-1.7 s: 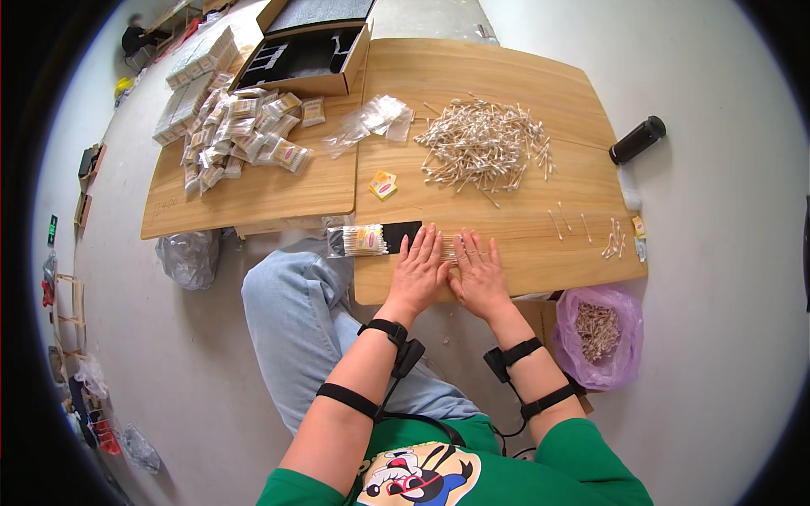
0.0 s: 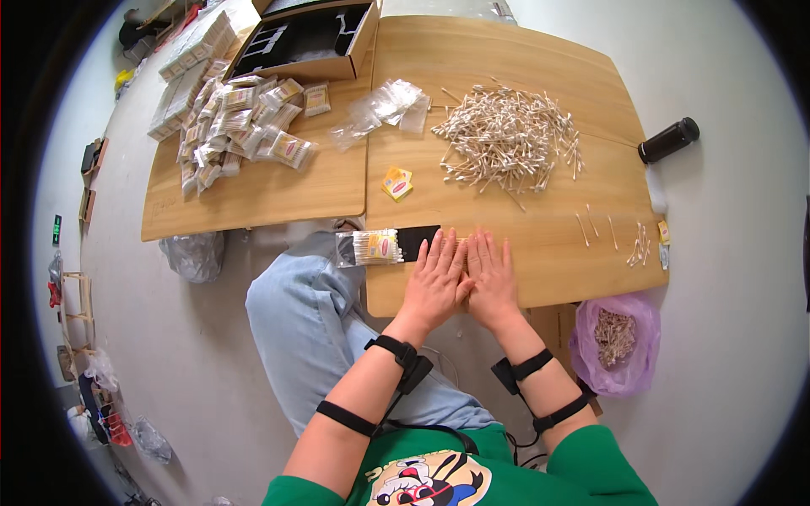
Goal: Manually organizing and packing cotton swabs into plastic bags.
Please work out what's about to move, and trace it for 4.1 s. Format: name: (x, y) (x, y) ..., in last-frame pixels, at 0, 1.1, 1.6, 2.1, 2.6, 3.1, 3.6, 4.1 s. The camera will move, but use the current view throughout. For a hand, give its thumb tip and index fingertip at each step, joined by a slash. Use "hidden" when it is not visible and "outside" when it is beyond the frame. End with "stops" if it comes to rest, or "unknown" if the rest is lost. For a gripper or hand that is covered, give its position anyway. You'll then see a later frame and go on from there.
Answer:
row of aligned cotton swabs: (464, 250) (473, 255) (481, 254) (478, 252) (474, 251) (470, 251) stops
left hand: (472, 279)/(461, 240) (483, 278)/(468, 239) (488, 273)/(478, 237) (484, 273)/(475, 236) (478, 270)/(468, 234) (474, 270)/(465, 234) unknown
right hand: (464, 273)/(472, 238) (482, 265)/(485, 231) (513, 256)/(521, 227) (520, 290)/(545, 266) (504, 304)/(507, 300) (500, 275)/(489, 266) (493, 274)/(485, 265) (490, 271)/(482, 262)

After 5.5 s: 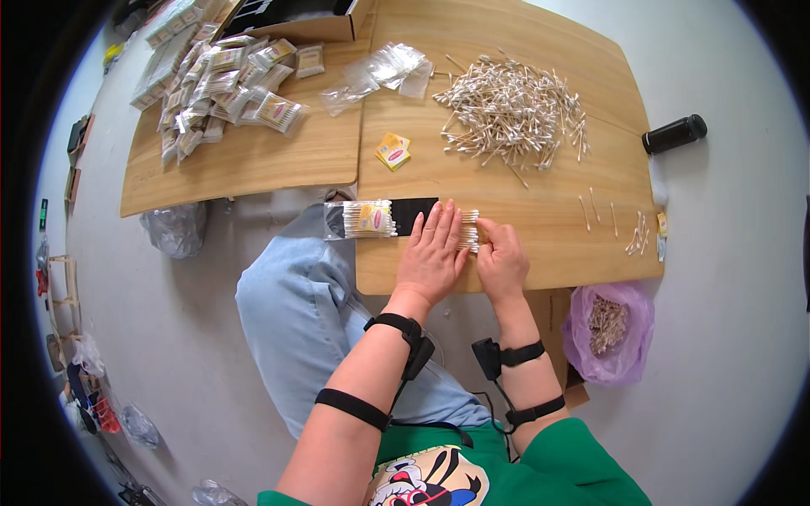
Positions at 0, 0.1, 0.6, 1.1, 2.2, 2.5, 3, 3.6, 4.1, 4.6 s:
clear bag of cotton swabs with yellow label: (361, 219) (361, 219) (361, 219) (361, 219) (367, 216) (371, 215) (373, 214) (372, 216) (376, 218) (379, 218)
row of aligned cotton swabs: (463, 234) (466, 235) (461, 234) (465, 237) (448, 222) (424, 214) (408, 210) stops
small bunch of cotton swabs: (467, 215) (470, 216) (465, 214) (489, 183) stops
right hand: (488, 244)/(480, 224) (489, 245)/(481, 224) (487, 243)/(479, 224) (505, 217)/(497, 201) (456, 241)/(463, 204) (434, 233)/(438, 196) (405, 230)/(410, 192) (412, 239)/(414, 214) (401, 226)/(404, 223) (411, 223)/(410, 220)

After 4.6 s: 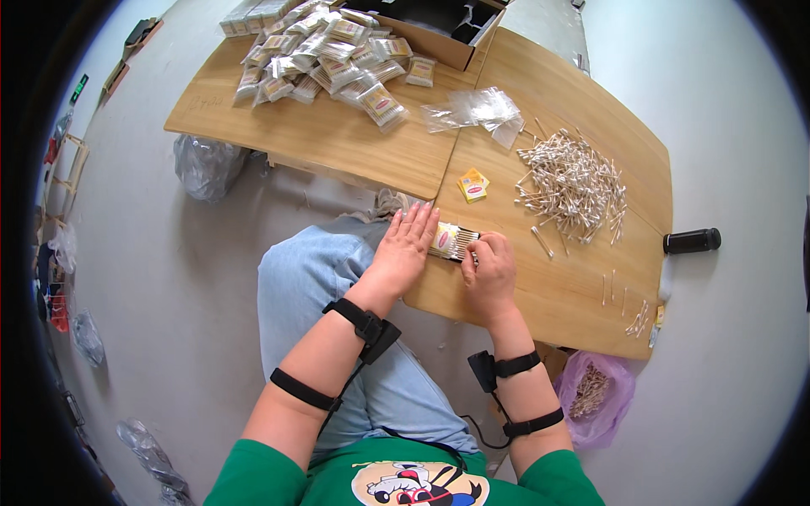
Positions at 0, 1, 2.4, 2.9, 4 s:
clear bag of cotton swabs with yellow label: (439, 238) (441, 236) (415, 232) (423, 251) (461, 317)
left hand: (419, 244)/(432, 209) (421, 240)/(436, 206) (402, 226)/(409, 197) (409, 266)/(416, 231) (457, 322)/(466, 301)
right hand: (467, 252)/(468, 250) (477, 292)/(496, 266) (397, 265)/(427, 217) (413, 293)/(437, 239) (466, 342)/(476, 309)

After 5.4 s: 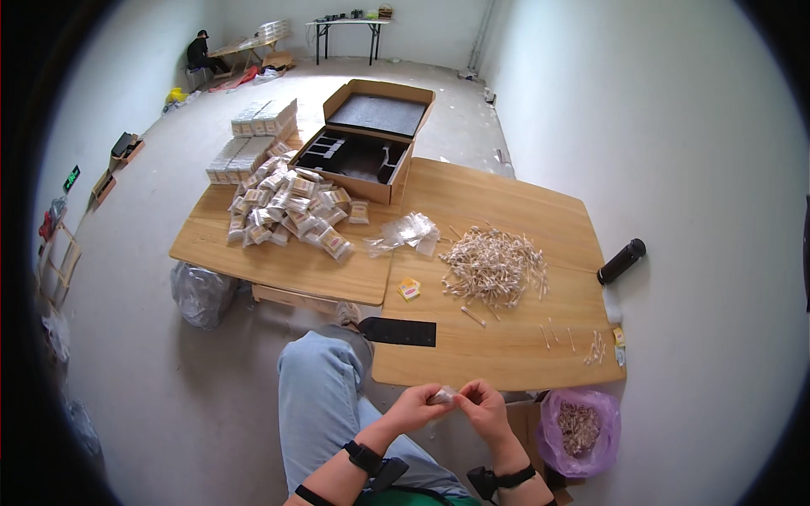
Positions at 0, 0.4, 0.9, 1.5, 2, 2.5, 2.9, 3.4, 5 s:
clear bag of cotton swabs with yellow label: (442, 397) (451, 373) (448, 374) (446, 368) (443, 391) (444, 396) (448, 398) (455, 398) (459, 396)
left hand: (453, 406)/(450, 403) (455, 378)/(454, 365) (444, 365)/(444, 361) (438, 358)/(445, 362) (440, 371)/(443, 374) (445, 373)/(440, 379) (453, 381)/(447, 384) (455, 384)/(450, 385) (451, 392)/(442, 389)
right hand: (453, 399)/(456, 395) (460, 371)/(459, 369) (450, 364)/(453, 366) (454, 360)/(454, 362) (461, 382)/(460, 384) (463, 384)/(464, 385) (460, 387)/(464, 388) (456, 390)/(462, 390) (468, 394)/(477, 392)

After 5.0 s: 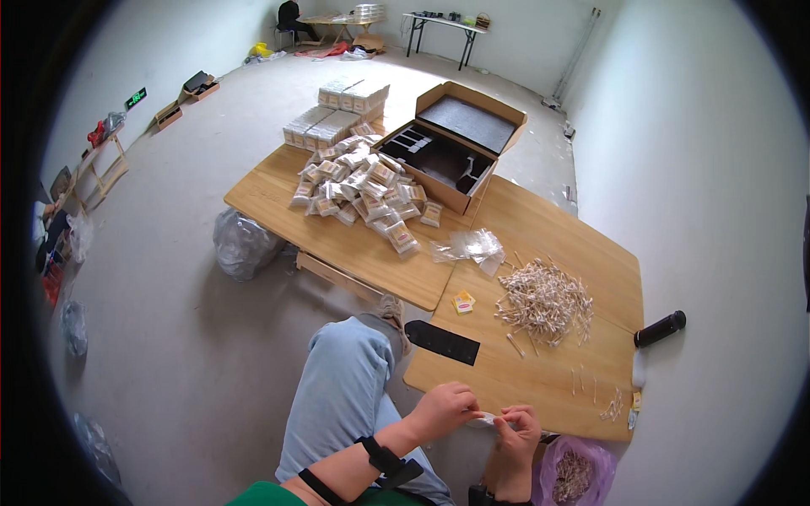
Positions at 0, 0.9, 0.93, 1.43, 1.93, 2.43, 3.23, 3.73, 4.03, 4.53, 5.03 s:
clear bag of cotton swabs with yellow label: (483, 419) (348, 163) (349, 163) hidden hidden hidden hidden hidden hidden hidden hidden
empty clear plastic bag: hidden hidden hidden (453, 249) (473, 269) (488, 395) (453, 447) (474, 468) (449, 465) (434, 452) (432, 418)
left hand: (478, 414)/(470, 408) (344, 177)/(343, 175) (341, 178)/(340, 175) (446, 272)/(451, 254) (457, 304)/(463, 275) (459, 426)/(480, 400) (450, 423)/(451, 421) (449, 441)/(447, 442) (444, 428)/(438, 435) (441, 419)/(447, 421) (439, 437)/(441, 411)
right hand: (491, 419)/(501, 419) (518, 394)/(525, 390) (517, 394)/(523, 390) (516, 398)/(523, 393) (513, 393)/(520, 389) (482, 397)/(478, 393) (457, 427)/(457, 437) (466, 431)/(461, 431) (477, 447)/(461, 451) (458, 445)/(452, 446) (455, 428)/(445, 418)

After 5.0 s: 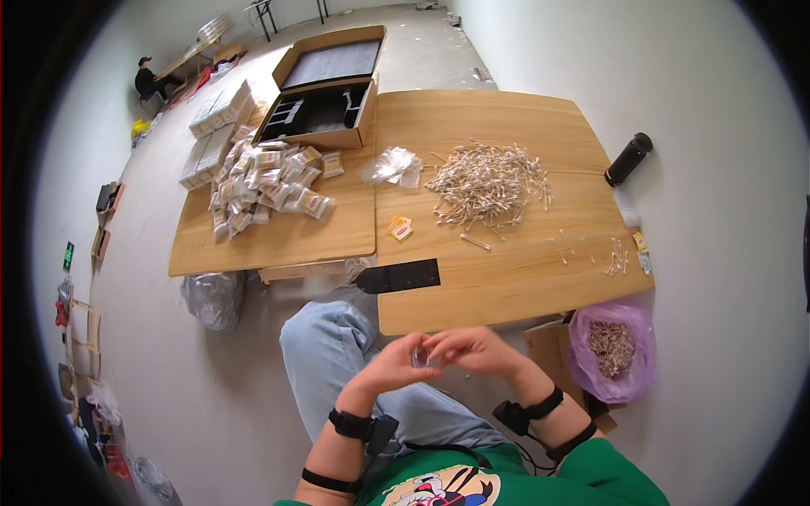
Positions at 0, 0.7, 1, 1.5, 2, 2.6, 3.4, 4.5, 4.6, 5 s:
small bunch of cotton swabs: (476, 242) (476, 242) (476, 242) (476, 242) (479, 243) (463, 283) stops
empty clear plastic bag: (420, 361) (343, 284) (351, 275) (374, 276) (380, 281) stops
single cotton swab: hidden hidden hidden hidden hidden (500, 235) (477, 267) (472, 277) (470, 278) (464, 281)
few loose cotton swabs: hidden hidden hidden hidden hidden (506, 238) (506, 243) (521, 248) stops
left hand: (441, 374)/(434, 346) (376, 295)/(372, 270) (381, 280)/(385, 261) (407, 286)/(415, 256) (444, 295)/(438, 271) (466, 296)/(458, 272) (467, 293)/(458, 265) (462, 293)/(459, 270) stops

